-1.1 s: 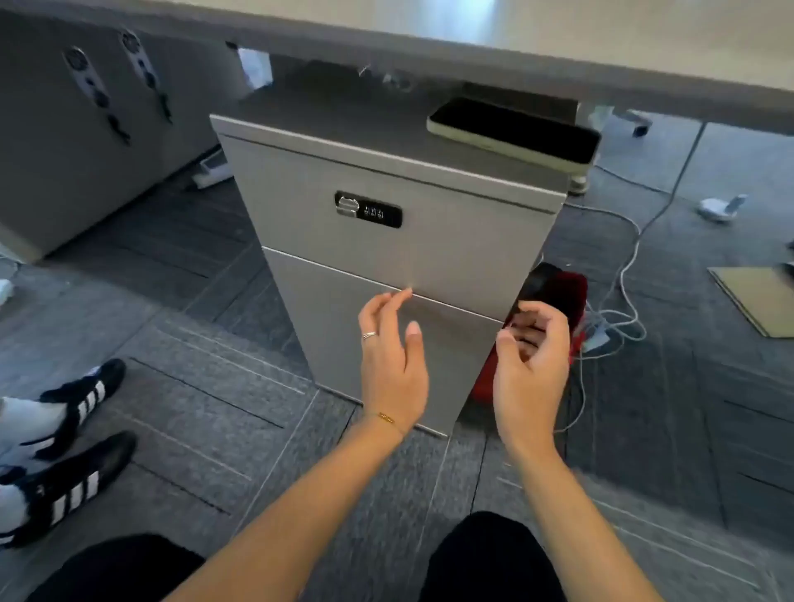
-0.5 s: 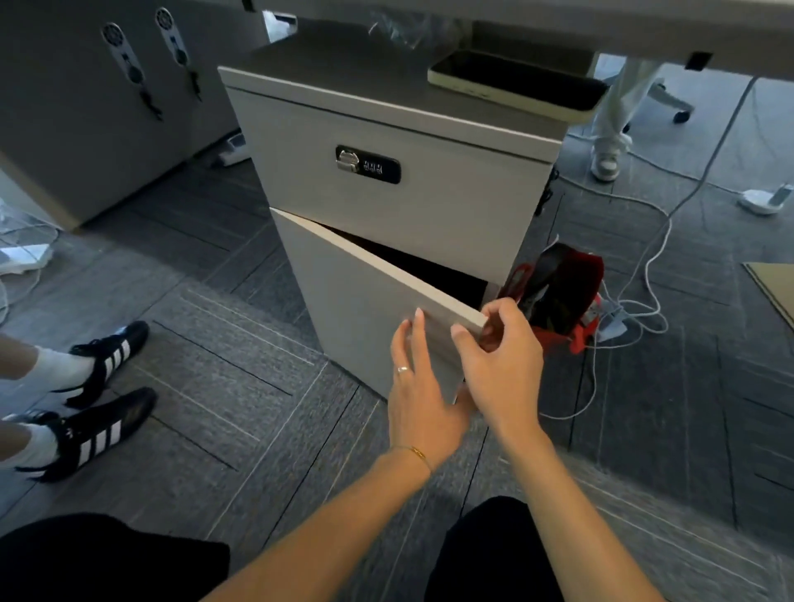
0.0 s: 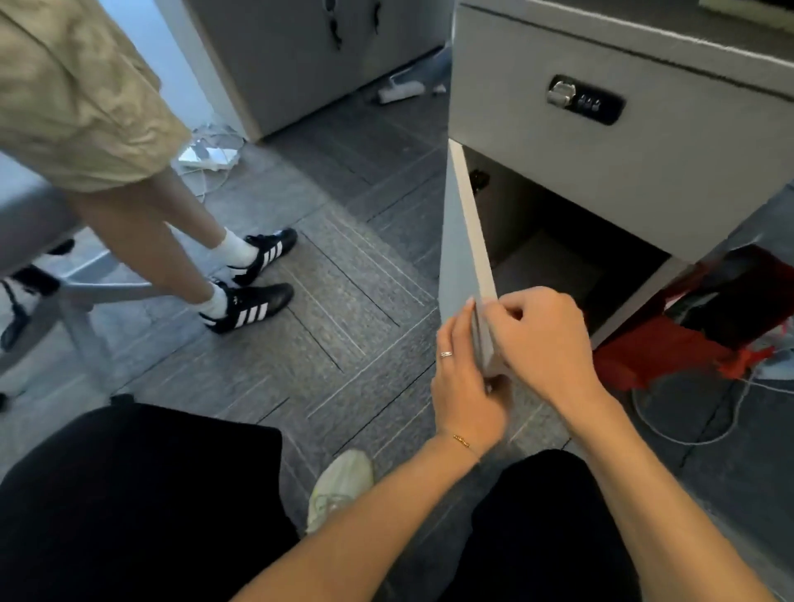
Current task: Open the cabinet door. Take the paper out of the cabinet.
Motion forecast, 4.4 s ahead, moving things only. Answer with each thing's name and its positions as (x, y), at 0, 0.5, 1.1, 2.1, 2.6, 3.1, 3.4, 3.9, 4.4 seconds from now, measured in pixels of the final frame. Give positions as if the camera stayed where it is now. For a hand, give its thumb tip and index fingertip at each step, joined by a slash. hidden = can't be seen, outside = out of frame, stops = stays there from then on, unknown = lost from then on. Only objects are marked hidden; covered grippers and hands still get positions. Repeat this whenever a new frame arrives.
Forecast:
grey hinged cabinet door: (462, 267) (409, 264) (382, 255) (400, 232) stops
stack of white paper: hidden (537, 284) (537, 284) (537, 284) (534, 282) (524, 302) (512, 311) (487, 341) (469, 364)
left hand: (503, 371)/(469, 303) (355, 336)/(357, 308) (296, 284)/(300, 278) (476, 298)/(489, 275) (485, 307)/(490, 285) (478, 308)/(478, 297) (467, 316)/(456, 303) (440, 347)/(449, 337) (450, 331)/(451, 332)
right hand: (485, 296)/(508, 346) (332, 272)/(355, 325) (271, 221)/(297, 269) (518, 319)/(510, 303) (521, 328)/(524, 315) (523, 363)/(515, 351) (515, 376)/(510, 362) (517, 376)/(511, 384) (502, 374)/(506, 359)

